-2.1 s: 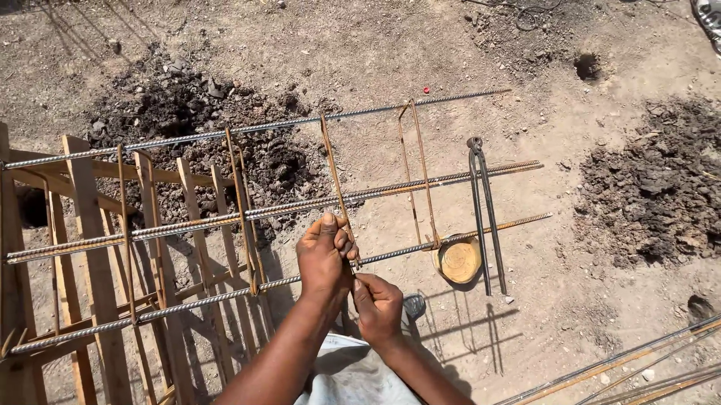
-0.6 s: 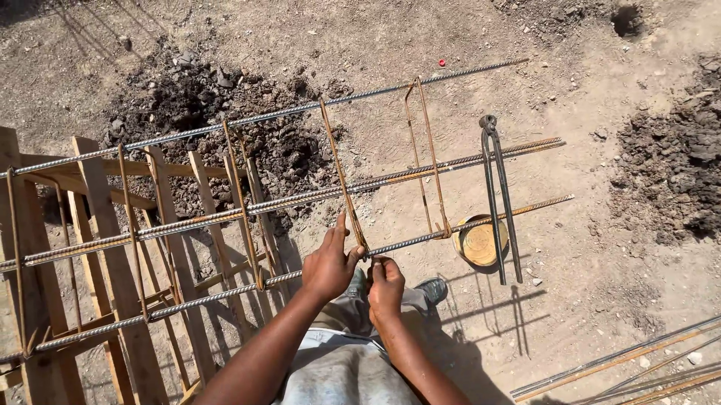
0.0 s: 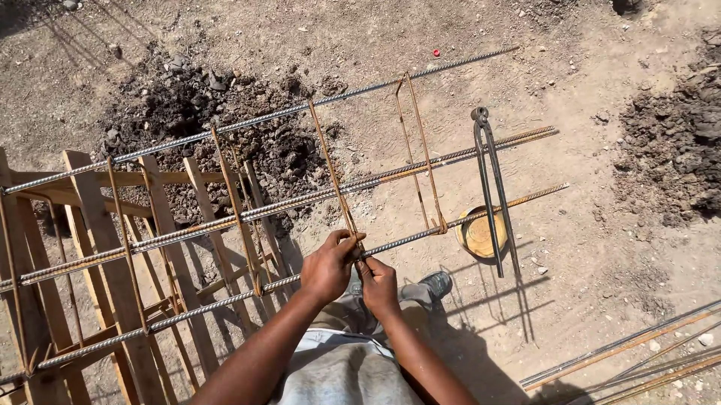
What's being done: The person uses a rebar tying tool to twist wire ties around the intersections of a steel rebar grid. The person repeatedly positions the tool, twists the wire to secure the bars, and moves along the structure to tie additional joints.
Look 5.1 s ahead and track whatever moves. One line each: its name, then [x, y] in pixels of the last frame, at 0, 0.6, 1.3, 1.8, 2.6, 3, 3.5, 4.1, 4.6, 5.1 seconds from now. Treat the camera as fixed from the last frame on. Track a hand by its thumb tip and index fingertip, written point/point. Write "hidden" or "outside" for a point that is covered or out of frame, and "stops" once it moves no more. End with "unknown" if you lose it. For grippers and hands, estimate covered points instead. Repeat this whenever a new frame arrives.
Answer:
long steel tying pincers: [490, 186] [490, 186] [490, 186] [490, 186] [490, 186] [490, 186] [505, 181] [422, 330] [392, 333] [396, 340]
thin piece of tie wire: [359, 255] [366, 259] [363, 259] [360, 259] [367, 268] [366, 266] [355, 275] [355, 275] [355, 275] hidden
left hand: [360, 255]/[364, 238] [360, 281]/[366, 248] [347, 249]/[347, 231] [344, 244]/[358, 237] [334, 300]/[364, 281] [350, 292]/[369, 276] [343, 268]/[345, 252] [373, 237]/[360, 224] [372, 238]/[365, 231] [370, 244]/[358, 238]
right hand: [362, 264]/[355, 263] [369, 263]/[375, 274] [375, 273]/[373, 278] [359, 264]/[368, 275] [373, 275]/[372, 273] [368, 292]/[364, 273] [486, 237]/[526, 207] outside/[434, 376] outside/[419, 385] outside/[425, 401]

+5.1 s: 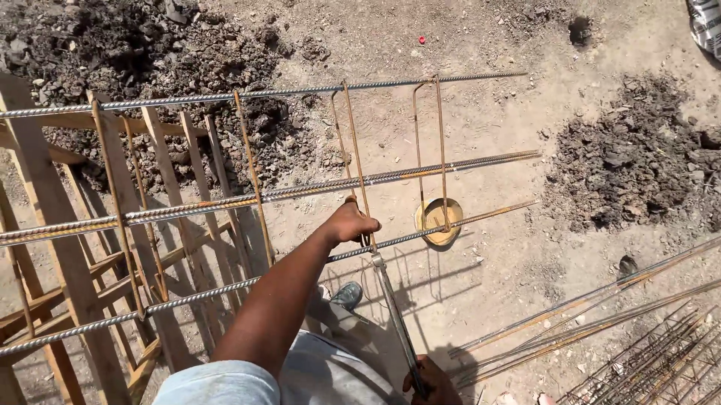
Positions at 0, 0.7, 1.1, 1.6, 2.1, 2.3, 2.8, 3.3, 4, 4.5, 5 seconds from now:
long steel tying pincers: [397, 318] [387, 304] [402, 348] [413, 329] [417, 342] [420, 332] [417, 352] [494, 320] [525, 161] [522, 162] [538, 173]
thin piece of tie wire: hidden hidden hidden hidden hidden hidden hidden [428, 289] [491, 235] [483, 246] [504, 248]
left hand: [376, 226]/[363, 217] [378, 270]/[351, 249] [398, 295]/[404, 304] [427, 286]/[425, 286] [400, 318]/[406, 316] [404, 314]/[418, 301] [402, 286]/[418, 321] [425, 281]/[411, 297] [467, 231]/[459, 242] [459, 241]/[448, 247] [473, 257]/[472, 261]
right hand: [412, 381]/[408, 371] [399, 357]/[395, 356] outside/[405, 379] outside/[438, 378] outside/[442, 382] outside/[464, 371] outside [482, 392]/[476, 385] [526, 220]/[530, 197] [519, 227]/[520, 205] [522, 239]/[542, 203]

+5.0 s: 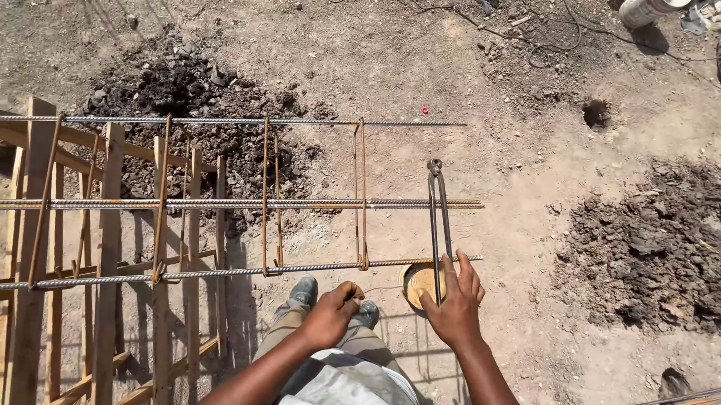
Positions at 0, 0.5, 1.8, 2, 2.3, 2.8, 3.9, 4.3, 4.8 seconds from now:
thin piece of tie wire: [372, 289] [410, 327] [427, 324] [419, 312] [396, 313] [366, 258] [357, 265] stops
left hand: [358, 300]/[357, 304] [385, 349]/[396, 344] [419, 328]/[404, 341] [419, 321]/[404, 336] [363, 269]/[353, 253] [361, 260]/[358, 256] [369, 256]/[361, 271] [354, 279]/[351, 248] [339, 267]/[349, 253]
right hand: [421, 292]/[444, 256] [427, 304]/[410, 321] [454, 314]/[436, 327] [430, 313]/[419, 299] [415, 308]/[401, 305] [371, 277]/[364, 279] [355, 267]/[351, 260] [342, 276]/[342, 277] [354, 267]/[355, 279]

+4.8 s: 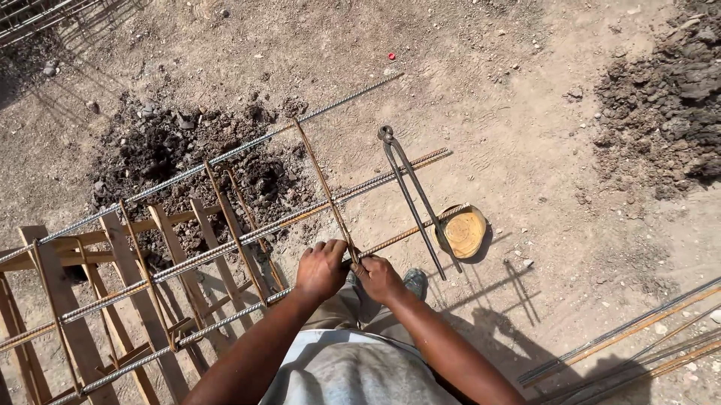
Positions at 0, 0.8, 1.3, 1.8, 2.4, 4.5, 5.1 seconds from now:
long steel tying pincers: [415, 197] [415, 197] [415, 197] [415, 197] [416, 194] [367, 325] [412, 320]
thin piece of tie wire: [354, 261] [359, 268] [366, 274] [362, 267] [362, 271] hidden hidden
left hand: [340, 269]/[343, 252] [339, 261]/[347, 248] [338, 299]/[364, 282] [351, 298]/[358, 278] [371, 242]/[364, 233] [371, 264]/[369, 251] [362, 256]/[356, 252]
right hand: [354, 264]/[362, 274] [355, 271]/[366, 280] [370, 290]/[367, 273] [344, 285]/[339, 289] [431, 258]/[447, 214] outside/[394, 401] [447, 367]/[442, 345]

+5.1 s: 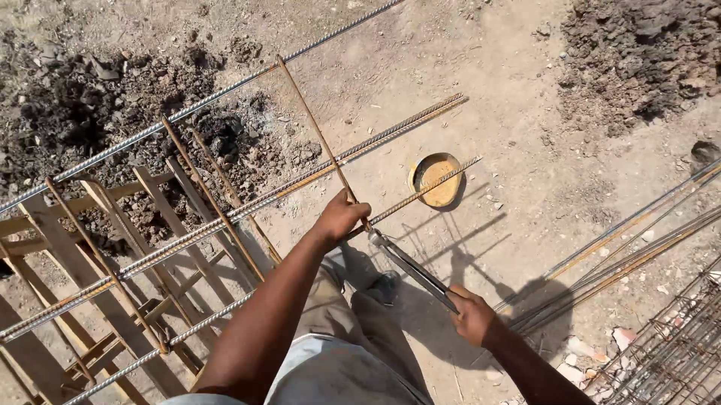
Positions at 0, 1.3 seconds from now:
long steel tying pincers: [415, 272] [426, 327]
left hand: [367, 210]/[357, 207] [399, 271]/[427, 302]
right hand: [452, 313]/[445, 293] [446, 397]/[441, 375]

